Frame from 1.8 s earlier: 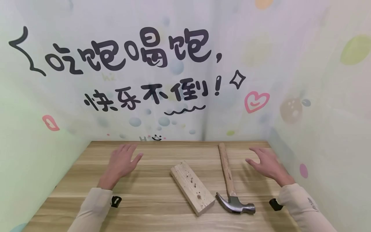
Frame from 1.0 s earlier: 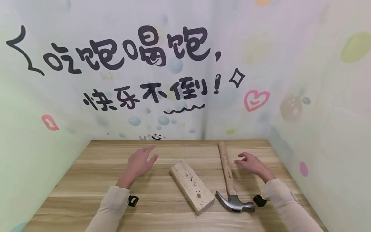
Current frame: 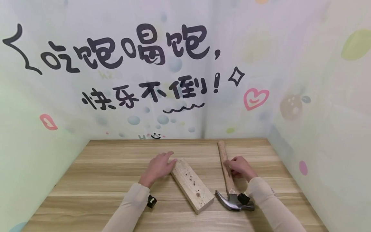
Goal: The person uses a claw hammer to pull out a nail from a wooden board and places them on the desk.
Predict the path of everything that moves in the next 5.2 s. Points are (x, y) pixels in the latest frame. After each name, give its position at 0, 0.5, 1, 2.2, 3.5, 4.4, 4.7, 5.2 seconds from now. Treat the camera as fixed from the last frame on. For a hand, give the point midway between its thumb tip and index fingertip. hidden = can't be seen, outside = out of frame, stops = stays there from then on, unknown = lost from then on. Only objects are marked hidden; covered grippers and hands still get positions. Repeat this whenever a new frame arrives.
claw hammer with wooden handle: (228, 179) (228, 179) (228, 178) (233, 173) (234, 172) (215, 163) (208, 163) (198, 163)
left hand: (174, 155) (183, 158) stops
right hand: (226, 164) (224, 169) (224, 169) (222, 155) (226, 158) (206, 154) (196, 151) (184, 153)

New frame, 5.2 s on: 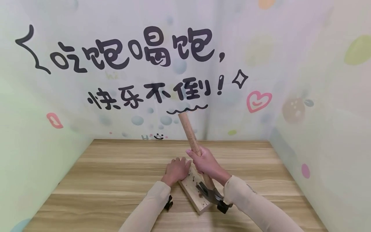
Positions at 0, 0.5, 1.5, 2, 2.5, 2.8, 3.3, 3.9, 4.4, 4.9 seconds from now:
claw hammer with wooden handle: (202, 164) (198, 162) (198, 162) (198, 162) (200, 161) (206, 164) (210, 167) (215, 166) (218, 158) (219, 154)
small metal nail: (197, 184) hidden hidden hidden hidden hidden hidden hidden (200, 175) (202, 172)
right hand: (188, 153) (184, 152) (184, 151) (186, 151) (190, 153) (197, 158) (200, 164) (205, 163) (208, 156) (208, 152)

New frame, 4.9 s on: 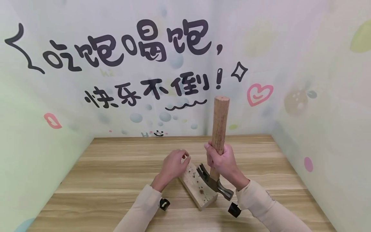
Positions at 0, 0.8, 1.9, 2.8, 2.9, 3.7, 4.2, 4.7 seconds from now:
claw hammer with wooden handle: (217, 151) (218, 148) (217, 152) (213, 153) (213, 154) (212, 157) stops
small metal nail: (201, 169) (200, 168) (197, 168) (173, 170) (171, 170) (160, 178) stops
left hand: (189, 157) (200, 173) (196, 170) (173, 172) (170, 173) (160, 181) stops
right hand: (206, 150) (206, 147) (205, 150) (203, 151) (202, 152) (202, 154) stops

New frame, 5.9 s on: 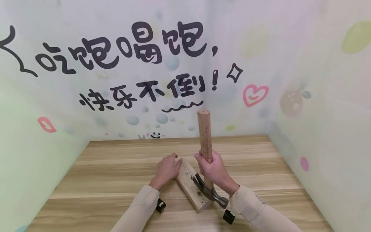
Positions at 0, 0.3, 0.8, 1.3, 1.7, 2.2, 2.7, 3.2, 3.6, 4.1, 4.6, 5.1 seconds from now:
claw hammer with wooden handle: (207, 160) (203, 159) (193, 159) (188, 158) (189, 156) (190, 156) (191, 155) (191, 155) (191, 156) (200, 161) stops
right hand: (196, 158) (191, 156) (182, 153) (176, 151) (177, 149) (178, 148) (180, 148) (180, 148) (181, 149) (192, 157) stops

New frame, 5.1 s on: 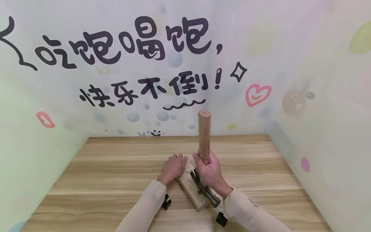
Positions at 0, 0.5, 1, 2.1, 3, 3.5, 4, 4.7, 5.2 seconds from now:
claw hammer with wooden handle: (204, 161) (203, 160) (206, 154) (212, 149) (211, 151) (210, 152) (210, 153) (205, 154) (203, 156)
small metal nail: hidden hidden (197, 172) (200, 172) (197, 173) (196, 173) (191, 171) (168, 171) (154, 175)
left hand: (184, 158) (184, 159) (182, 156) (200, 176) (198, 178) (198, 177) (192, 175) (168, 174) (154, 178)
right hand: (194, 157) (193, 156) (195, 152) (200, 148) (200, 150) (200, 152) (199, 152) (194, 152) (193, 155)

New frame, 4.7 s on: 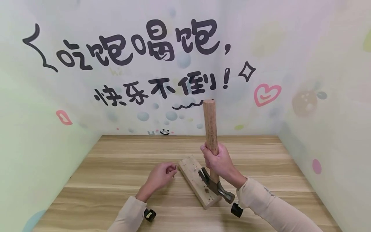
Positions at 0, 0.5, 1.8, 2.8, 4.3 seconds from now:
claw hammer with wooden handle: (213, 151) (211, 153) (211, 157) (207, 154) (193, 150)
small metal nail: (176, 168) (163, 172) (160, 178) hidden hidden
left hand: (176, 171) (163, 175) (160, 177) (189, 157) (188, 161)
right hand: (202, 150) (200, 152) (200, 153) (197, 149) (181, 140)

